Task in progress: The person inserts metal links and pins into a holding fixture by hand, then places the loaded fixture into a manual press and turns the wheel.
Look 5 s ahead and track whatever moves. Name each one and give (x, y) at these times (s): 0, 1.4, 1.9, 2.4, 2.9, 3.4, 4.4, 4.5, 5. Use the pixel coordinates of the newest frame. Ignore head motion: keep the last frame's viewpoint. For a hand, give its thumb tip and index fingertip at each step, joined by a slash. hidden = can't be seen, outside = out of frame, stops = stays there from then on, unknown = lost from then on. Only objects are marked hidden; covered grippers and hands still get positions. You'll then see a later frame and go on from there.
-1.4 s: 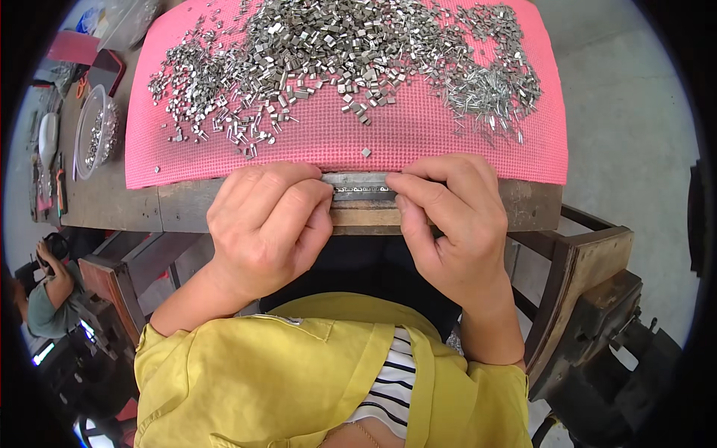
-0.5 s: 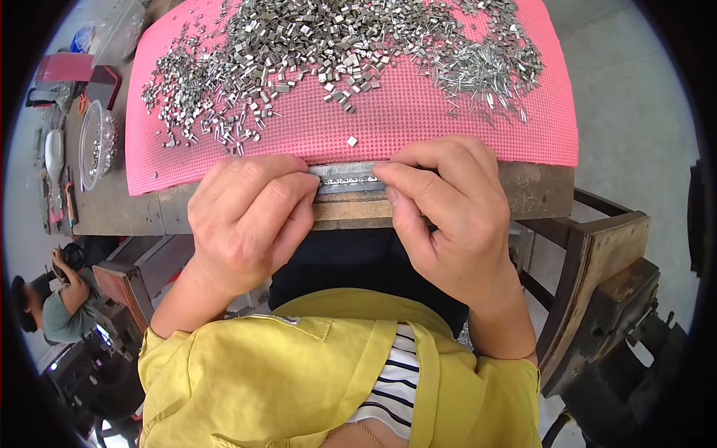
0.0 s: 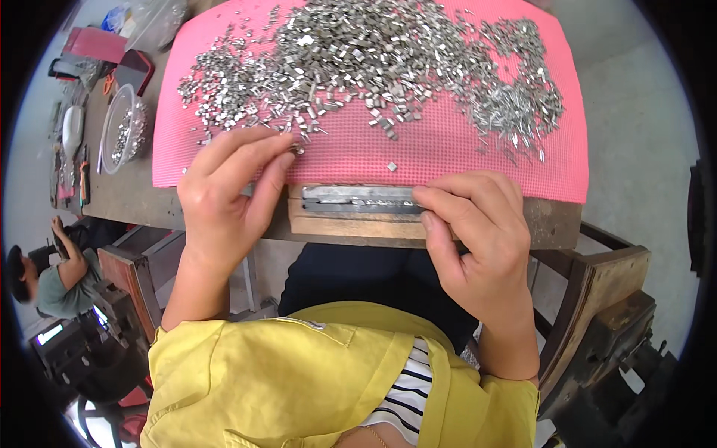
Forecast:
left hand: (285, 159)/(286, 142) (298, 166)/(298, 154) (311, 168)/(314, 161) (302, 171)/(302, 165) (327, 188)/(326, 181) (358, 203)/(360, 196) (263, 146)/(260, 129) (266, 147)/(264, 133) (268, 166)/(256, 162)
right hand: (433, 216)/(424, 194) (420, 163)/(399, 139) (422, 214)/(411, 201) (401, 214)/(393, 200) (402, 214)/(391, 195) (412, 208)/(404, 173) (362, 183)/(347, 158) (341, 173)/(329, 153) (312, 140)/(311, 135)

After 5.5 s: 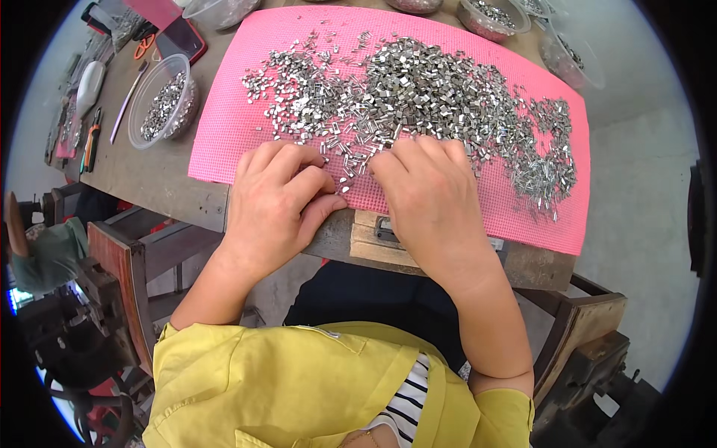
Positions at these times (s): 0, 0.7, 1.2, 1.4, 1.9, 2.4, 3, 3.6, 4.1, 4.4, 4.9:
left hand: (331, 198)/(322, 190) (328, 192)/(328, 185) (423, 239)/(428, 235) (423, 238)/(428, 233) (432, 246)/(434, 237) (461, 240)/(458, 232) (441, 239)/(449, 228) (329, 169)/(326, 159) (319, 176)/(316, 173) (321, 190)/(322, 184) (352, 198)/(352, 192)
right hand: (384, 180)/(382, 175) (466, 223)/(466, 206) (464, 256)/(463, 238) (457, 249)/(465, 238) (459, 245)/(460, 237) (483, 239)/(490, 246) (469, 248)/(472, 251) (427, 225)/(419, 208) (383, 177)/(382, 177) (373, 176)/(377, 172) (501, 212)/(510, 204)

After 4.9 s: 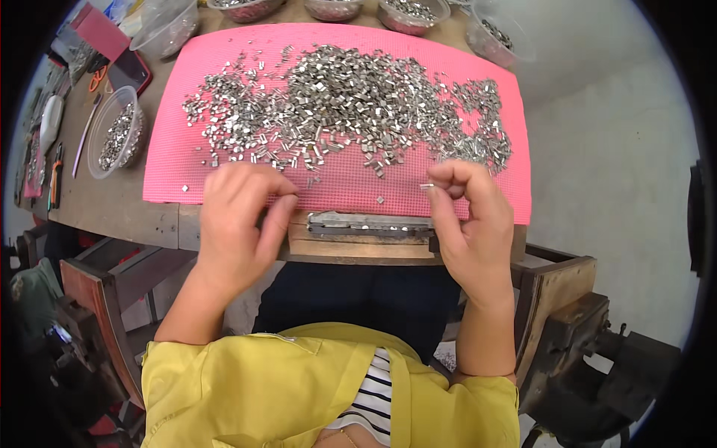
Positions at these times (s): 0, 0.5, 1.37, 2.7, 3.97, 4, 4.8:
small silver metal link: (427, 186) (398, 227) hidden hidden hidden hidden hidden
left hand: (286, 199)/(285, 193) (367, 227)/(371, 222) (362, 228)/(370, 208) (51, 359)/(45, 342) (452, 358)/(421, 334) (452, 358)/(421, 334) (437, 348)/(416, 326)
right hand: (430, 190)/(436, 181) (401, 235)/(412, 223) (397, 236)/(399, 224) (460, 227)/(473, 205) (463, 195)/(455, 178) (463, 195)/(455, 178) (457, 200)/(451, 186)

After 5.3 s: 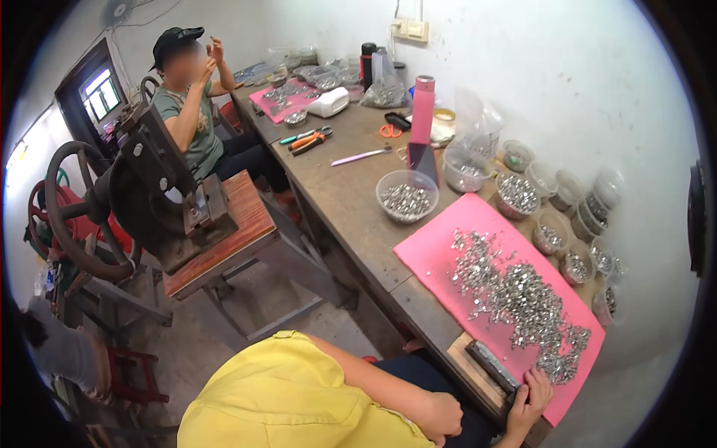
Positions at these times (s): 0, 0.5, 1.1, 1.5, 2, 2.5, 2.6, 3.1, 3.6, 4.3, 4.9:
left hand: outside/(439, 435) outside/(440, 437) outside/(437, 440) outside/(433, 441) (560, 316)/(581, 235) (549, 375)/(600, 400) (560, 304)/(610, 374) (504, 287)/(537, 310) (503, 350)/(517, 352) (512, 342)/(522, 342) (511, 333)/(519, 332)
right hand: (524, 388)/(527, 377) (522, 389)/(526, 380) (520, 389)/(526, 379) (516, 392)/(524, 380) (507, 391)/(518, 380) (510, 389)/(520, 378) (507, 391)/(520, 380) (503, 383)/(516, 375) (524, 382)/(529, 364) (523, 389)/(532, 382) (518, 386)/(529, 376)

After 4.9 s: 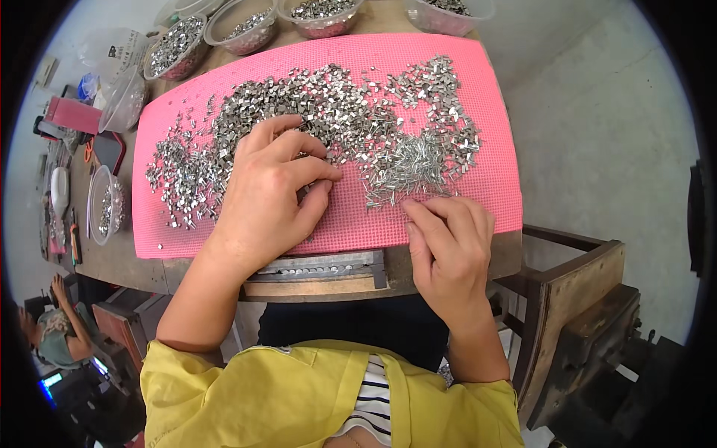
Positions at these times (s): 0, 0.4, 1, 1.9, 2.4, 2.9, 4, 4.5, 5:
thin metal pin: (401, 203) (410, 215) (401, 207) hidden hidden hidden hidden hidden hidden
left hand: (315, 184)/(325, 171) (316, 194)/(324, 184) (322, 194)/(326, 183) (336, 213)/(333, 202) (281, 212)/(284, 200) (330, 229)/(342, 212) (361, 222)/(368, 204) (351, 227)/(354, 215) (318, 246)/(321, 240)
right hand: (411, 229)/(410, 208) (415, 231)/(419, 216) (402, 216)/(411, 215) (365, 265)/(365, 259) (366, 277)/(358, 260) (415, 227)/(416, 213) (412, 216)/(414, 208) (359, 266)/(361, 261) (359, 265)/(360, 258)

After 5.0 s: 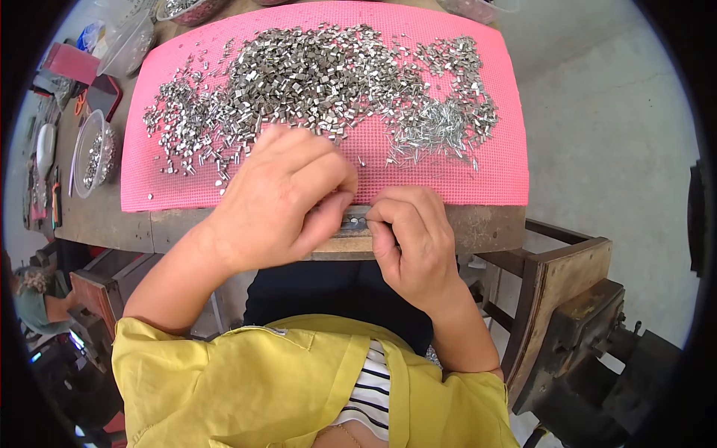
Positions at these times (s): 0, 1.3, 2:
left hand: (330, 198)/(337, 190) (331, 231)/(348, 209) (332, 231)/(344, 212)
right hand: (369, 224)/(373, 214) (379, 225)/(382, 199) (380, 221)/(383, 197)

